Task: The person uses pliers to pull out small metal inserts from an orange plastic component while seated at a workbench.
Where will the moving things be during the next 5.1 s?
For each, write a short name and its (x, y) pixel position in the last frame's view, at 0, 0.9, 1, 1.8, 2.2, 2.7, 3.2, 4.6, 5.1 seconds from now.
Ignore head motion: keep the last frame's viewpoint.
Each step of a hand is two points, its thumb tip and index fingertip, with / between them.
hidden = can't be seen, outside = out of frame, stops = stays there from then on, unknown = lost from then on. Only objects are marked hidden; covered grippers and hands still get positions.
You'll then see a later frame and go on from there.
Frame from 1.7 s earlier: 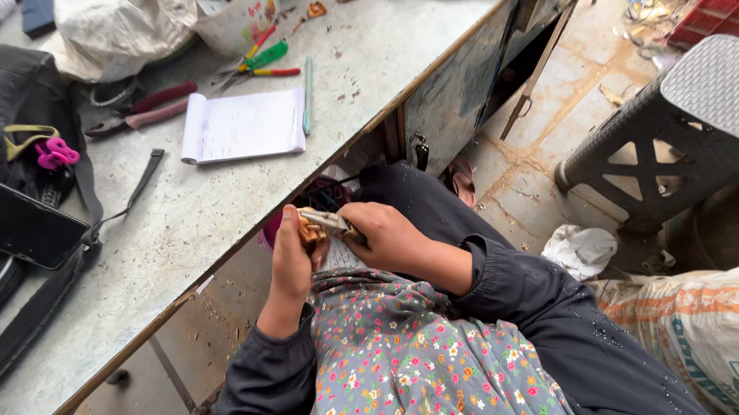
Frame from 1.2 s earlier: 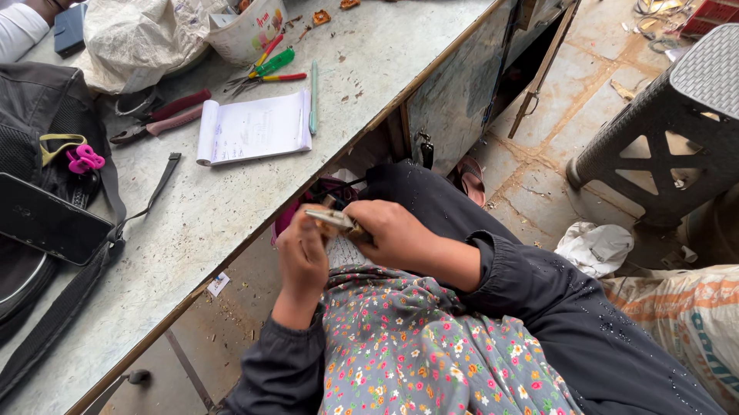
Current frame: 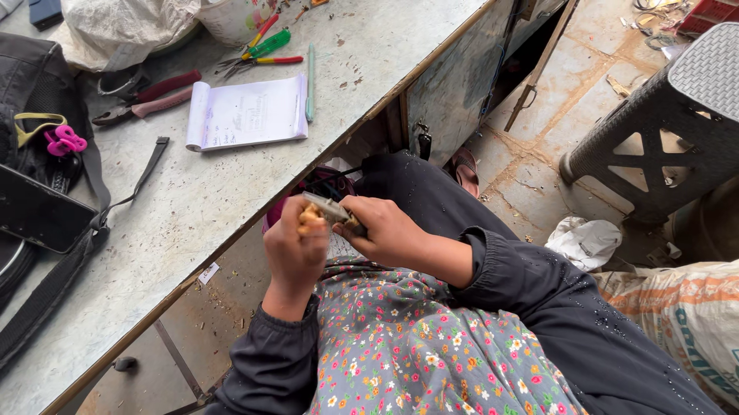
metal pliers with worn yellowish handles: (342, 216) (341, 216) (342, 219) (341, 216) (340, 212) (350, 209) (380, 205) (388, 209) (398, 217)
orange plastic component: (311, 219) (305, 214) (305, 214) (316, 218) (308, 214) (302, 217) (315, 208) (343, 206) (349, 211)
left hand: (322, 221)/(310, 208) (318, 207)/(301, 196) (314, 208)/(302, 200) (293, 197)/(312, 206) (319, 220)/(310, 201) (325, 231)/(301, 202) (343, 228)/(299, 190) (351, 206)/(332, 185) (352, 207)/(364, 208)
right hand: (336, 231)/(341, 217) (331, 231)/(337, 221) (331, 233)/(338, 222) (334, 230)/(336, 217) (341, 232)/(336, 215) (340, 225)/(345, 213) (358, 214)/(352, 205) (377, 228)/(383, 220) (378, 228)/(375, 210)

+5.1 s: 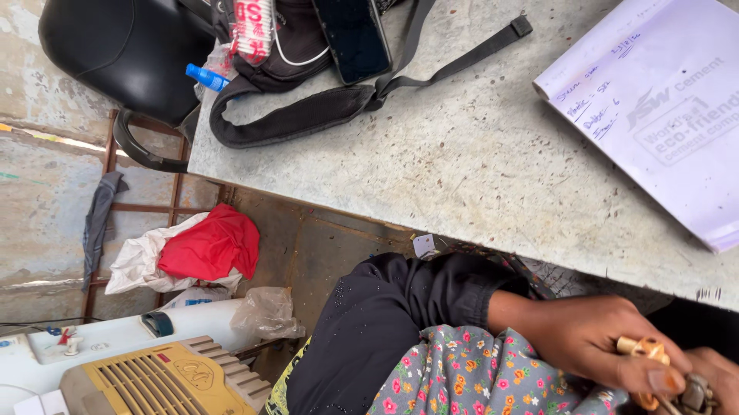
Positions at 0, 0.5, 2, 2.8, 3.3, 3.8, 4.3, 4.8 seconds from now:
metal pliers with worn yellowish handles: (696, 395) hidden outside outside outside outside outside outside
orange plastic component: (647, 360) (669, 368) outside outside outside outside outside outside
left hand: (659, 380)/(673, 381) outside/(694, 388) outside outside outside outside outside outside
right hand: (646, 355)/(681, 339) (670, 318)/(704, 295) outside outside outside outside outside outside

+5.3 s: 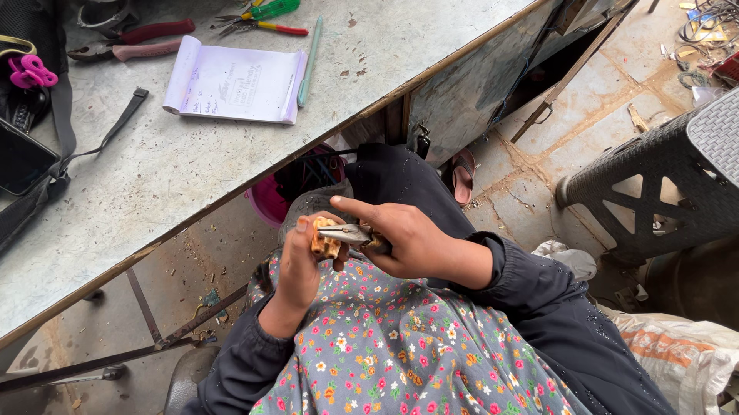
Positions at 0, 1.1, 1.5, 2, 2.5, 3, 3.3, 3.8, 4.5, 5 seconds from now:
metal pliers with worn yellowish handles: (364, 236) (365, 234) (364, 230) (365, 231) (362, 228) (362, 234) (359, 232) (368, 232) (371, 229) (378, 227)
orange plastic component: (324, 239) (340, 240) (336, 242) (335, 241) (327, 237) (330, 246) (323, 237) (341, 235) (333, 237) (334, 231)
left hand: (300, 217)/(346, 226) (365, 255)/(323, 222) (353, 258)/(329, 222) (363, 260)/(317, 219) (309, 238)/(332, 221) (354, 251)/(327, 226) (344, 251)/(321, 210) (321, 241)/(321, 206) (309, 213)/(352, 246) (351, 241)/(320, 223)
right hand: (362, 249)/(337, 197) (370, 251)/(338, 192) (358, 250)/(339, 189) (359, 248)/(337, 189) (353, 243)/(340, 186) (356, 251)/(335, 192) (353, 249)/(335, 193) (361, 244)/(343, 192) (366, 237)/(345, 189) (369, 234)/(351, 183)

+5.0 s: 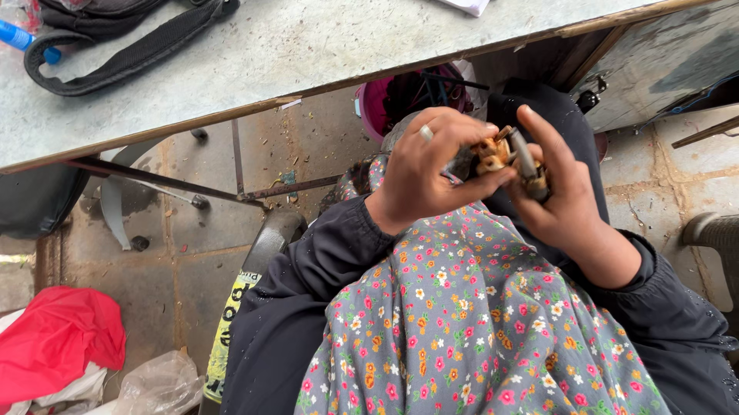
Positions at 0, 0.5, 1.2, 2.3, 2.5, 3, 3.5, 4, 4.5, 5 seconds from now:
metal pliers with worn yellowish handles: (530, 171) (535, 169) (523, 165) (513, 178) (552, 158) (494, 166) (454, 187) (460, 183) (459, 186) (471, 171)
orange plastic component: (493, 153) (507, 171) (486, 148) (485, 181) (481, 178) (452, 146) (436, 140) (429, 138) (419, 138) (438, 135)
left hand: (502, 173)/(488, 137) (526, 189)/(510, 141) (478, 120)/(486, 173) (482, 156)/(502, 185) (485, 154)/(485, 197) (435, 138)/(453, 135) (423, 131)/(439, 124) (427, 137)/(435, 127) (420, 136)/(425, 126) (442, 144)/(443, 119)
right hand: (511, 176)/(528, 109) (510, 184)/(538, 105) (505, 171)/(521, 110) (513, 179)/(521, 129) (538, 162)/(558, 113) (510, 168)/(491, 126) (453, 212)/(452, 170) (456, 203)/(456, 165) (458, 202)/(453, 167) (454, 210)/(453, 158)

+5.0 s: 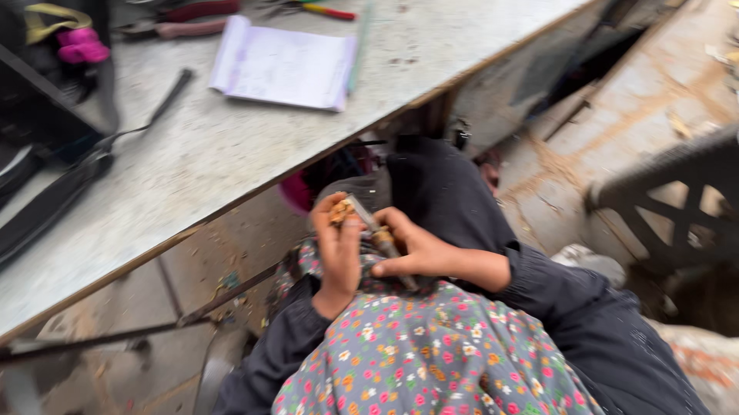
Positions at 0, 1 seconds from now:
left hand: (346, 218)/(341, 196) (361, 203)/(338, 191)
right hand: (374, 274)/(361, 226) (379, 244)/(375, 226)

